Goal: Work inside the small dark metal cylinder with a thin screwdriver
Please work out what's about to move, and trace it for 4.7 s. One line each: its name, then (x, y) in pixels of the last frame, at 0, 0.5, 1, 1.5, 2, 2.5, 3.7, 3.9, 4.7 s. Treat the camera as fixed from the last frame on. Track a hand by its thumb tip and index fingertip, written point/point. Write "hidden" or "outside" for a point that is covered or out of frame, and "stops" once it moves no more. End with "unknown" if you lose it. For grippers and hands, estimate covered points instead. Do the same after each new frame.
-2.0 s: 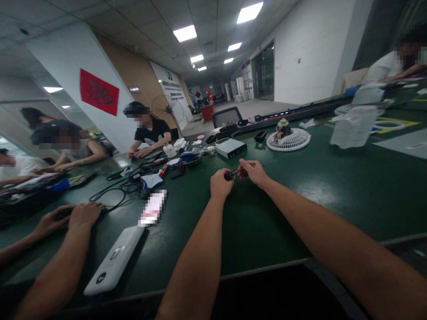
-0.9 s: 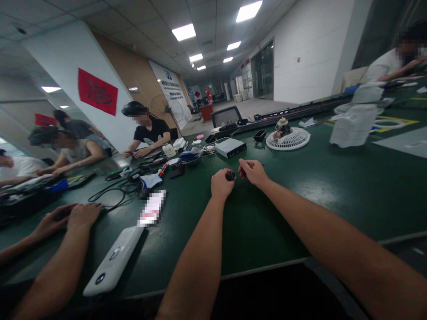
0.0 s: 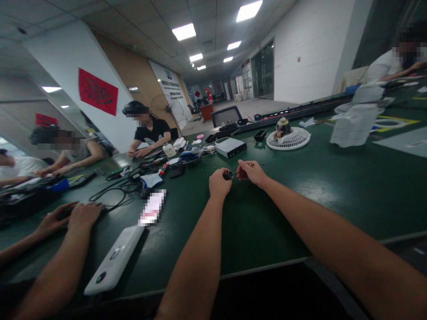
right hand: (238, 159)/(238, 173) (238, 160)/(239, 173) (238, 160)/(238, 172) (239, 158)/(240, 170) (237, 182)/(238, 177) (236, 176)/(240, 167) (235, 176)/(241, 169) (234, 174)/(239, 171) (243, 155)/(242, 169)

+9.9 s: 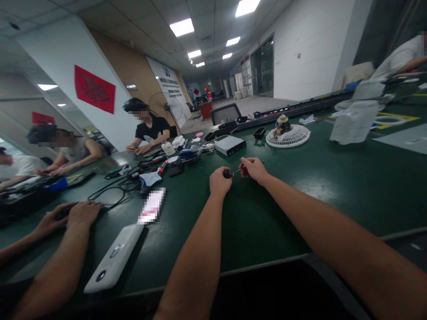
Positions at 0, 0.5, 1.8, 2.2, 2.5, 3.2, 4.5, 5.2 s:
left hand: (229, 177)/(230, 171) (229, 177)/(230, 171) (228, 176)/(230, 170) (228, 176)/(230, 170) (227, 176)/(230, 170) (227, 175)/(231, 169) (224, 171)/(221, 167) (228, 177)/(228, 174)
right hand: (240, 158)/(239, 167) (238, 157)/(239, 167) (236, 160)/(238, 168) (237, 158)/(238, 168) (236, 159)/(237, 168) (237, 156)/(238, 167) (237, 183)/(235, 175) (237, 174)/(238, 167)

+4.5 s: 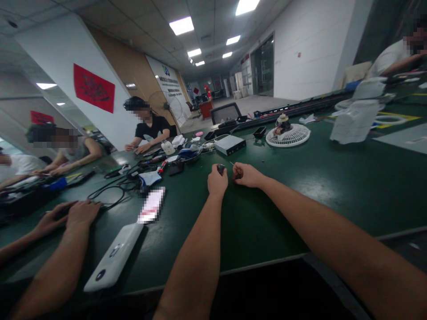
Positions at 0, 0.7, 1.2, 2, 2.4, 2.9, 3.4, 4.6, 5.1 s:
small dark metal cylinder: (221, 169) (227, 173) stops
thin red-handled screwdriver: (238, 169) (241, 163) (242, 160) (241, 166) stops
left hand: (224, 170)/(221, 166) (228, 176)/(229, 174) stops
right hand: (237, 182)/(235, 175) (237, 174)/(238, 167) (234, 172)/(239, 164) (237, 158)/(235, 162) (246, 148)/(242, 162) (243, 149)/(242, 163) stops

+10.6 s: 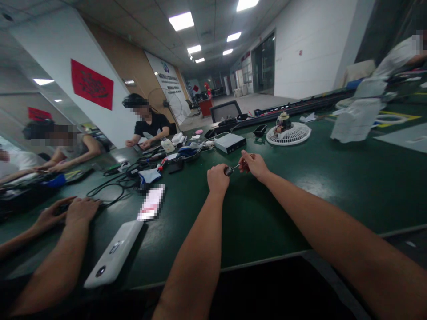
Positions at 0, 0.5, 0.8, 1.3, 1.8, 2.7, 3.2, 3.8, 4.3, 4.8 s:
left hand: (224, 173)/(228, 169) (224, 174)/(230, 171) (224, 175)/(228, 170) (226, 170)/(226, 167) (230, 174)/(227, 170) (230, 175)/(226, 172) (234, 173)/(230, 171) (237, 174)/(232, 170) (238, 176)/(237, 168) (233, 171)/(232, 166)
right hand: (241, 149)/(239, 162) (240, 150)/(241, 165) (246, 147)/(245, 157) (241, 172)/(240, 169) (237, 174)/(237, 171) (236, 176)/(237, 172) (234, 171)/(238, 166) (235, 169)/(240, 165) (235, 173)/(240, 168) (240, 153)/(238, 161)

